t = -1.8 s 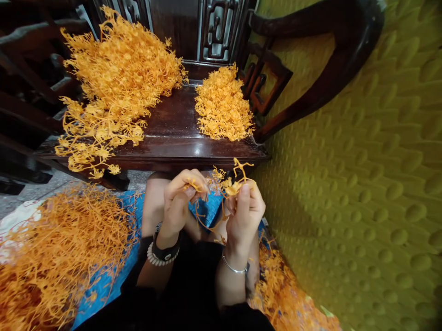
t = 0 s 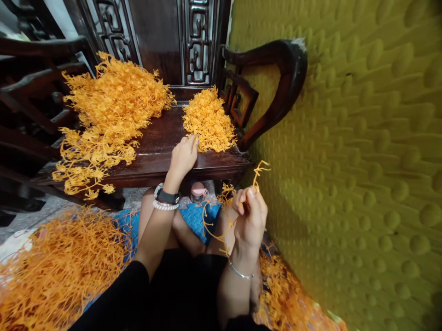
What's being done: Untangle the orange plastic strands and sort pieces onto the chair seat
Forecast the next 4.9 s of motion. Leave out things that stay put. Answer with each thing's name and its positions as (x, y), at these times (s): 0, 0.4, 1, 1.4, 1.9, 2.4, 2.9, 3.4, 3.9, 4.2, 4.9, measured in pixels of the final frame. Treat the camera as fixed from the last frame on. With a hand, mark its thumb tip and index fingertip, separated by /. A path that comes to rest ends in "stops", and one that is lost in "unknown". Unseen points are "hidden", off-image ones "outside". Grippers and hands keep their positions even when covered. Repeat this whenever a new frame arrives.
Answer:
orange plastic flower strand: (235, 200) (235, 194) (228, 196) (222, 203) (202, 196) (190, 190) (210, 200) (208, 193) (209, 184) stops
left hand: (198, 141)/(198, 137) (215, 149)/(207, 129) (225, 186)/(234, 179) (216, 202)/(219, 196) (202, 189)/(201, 185) (196, 187)/(183, 189) (195, 196)/(208, 205) (113, 196)/(124, 203) (164, 197)/(171, 189) (201, 200)/(203, 199) (199, 193)/(199, 208)
right hand: (249, 187)/(243, 203) (247, 182)/(243, 194) (239, 186)/(234, 176) (240, 190)/(233, 184) (223, 290)/(210, 240) (216, 198)/(208, 188) (213, 191)/(212, 175) (209, 195)/(216, 179) (208, 191)/(221, 180) (209, 192)/(221, 180) (205, 190)/(203, 206)

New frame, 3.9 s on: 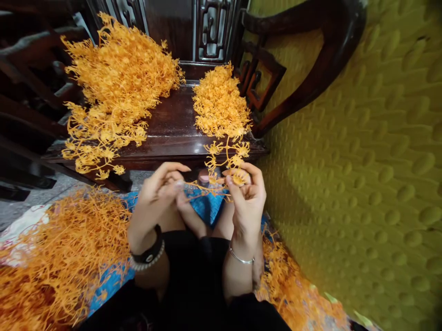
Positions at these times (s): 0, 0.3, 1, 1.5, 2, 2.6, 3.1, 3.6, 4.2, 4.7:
orange plastic flower strand: (229, 170) (229, 169) (231, 169) (246, 182) (262, 190) (241, 171) (233, 170) (231, 172) (264, 181) (249, 179)
handful of small orange plastic flowers: hidden hidden hidden hidden hidden (208, 173) (177, 177) (205, 178) (201, 170) (199, 179)
left hand: (182, 182)/(187, 174) (218, 187)/(219, 186) (218, 179)/(216, 195) (231, 190)/(226, 205) (236, 183)/(227, 200) (207, 171)/(210, 166) (177, 171)/(181, 175) (217, 177)/(218, 192) (201, 162)/(208, 175) (193, 164)/(202, 186)
right hand: (227, 178)/(241, 167) (229, 179)/(242, 167) (225, 176)/(221, 193) (243, 191)/(244, 209) (255, 194)/(253, 221) (240, 175)/(230, 180) (228, 174)/(223, 173) (228, 179)/(223, 178) (272, 175)/(261, 190) (247, 175)/(248, 192)

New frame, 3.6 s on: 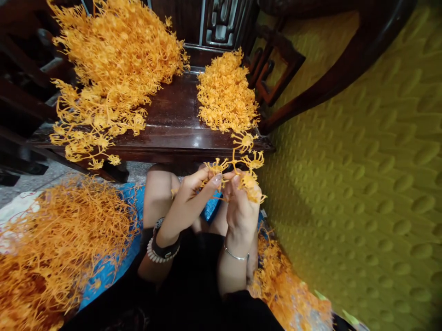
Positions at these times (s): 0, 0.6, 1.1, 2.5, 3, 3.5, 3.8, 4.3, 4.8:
orange plastic flower strand: (238, 170) (275, 182) (257, 179) (314, 203) (263, 209) (245, 210) (248, 209) (242, 199) (236, 189)
handful of small orange plastic flowers: (209, 175) (206, 166) (203, 176) hidden (189, 178) (214, 205) (203, 197) (152, 177) (207, 187)
left hand: (222, 175)/(222, 191) (206, 157)/(213, 172) (198, 159)/(205, 184) unknown
right hand: (234, 177)/(228, 176) (284, 176)/(270, 191) (256, 174)/(254, 192) (337, 210)/(328, 238) (262, 211)/(267, 225) (233, 215)/(240, 230) (231, 204)/(249, 230) unknown

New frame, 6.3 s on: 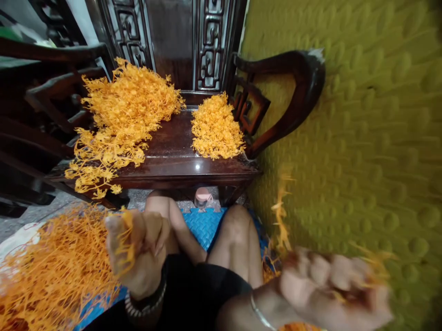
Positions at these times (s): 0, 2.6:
left hand: (129, 214)/(148, 241) (99, 229)/(90, 223)

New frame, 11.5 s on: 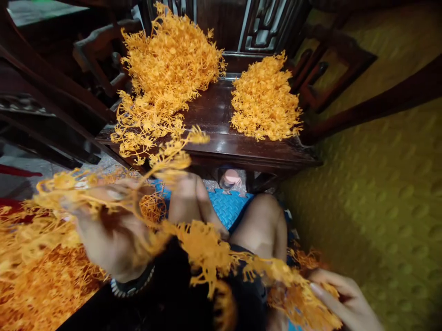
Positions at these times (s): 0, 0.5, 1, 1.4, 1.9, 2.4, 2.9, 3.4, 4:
orange plastic flower strand: (104, 198) (121, 206) (136, 214) (152, 202) (180, 194) (199, 213) (245, 232) (251, 203) (245, 193)

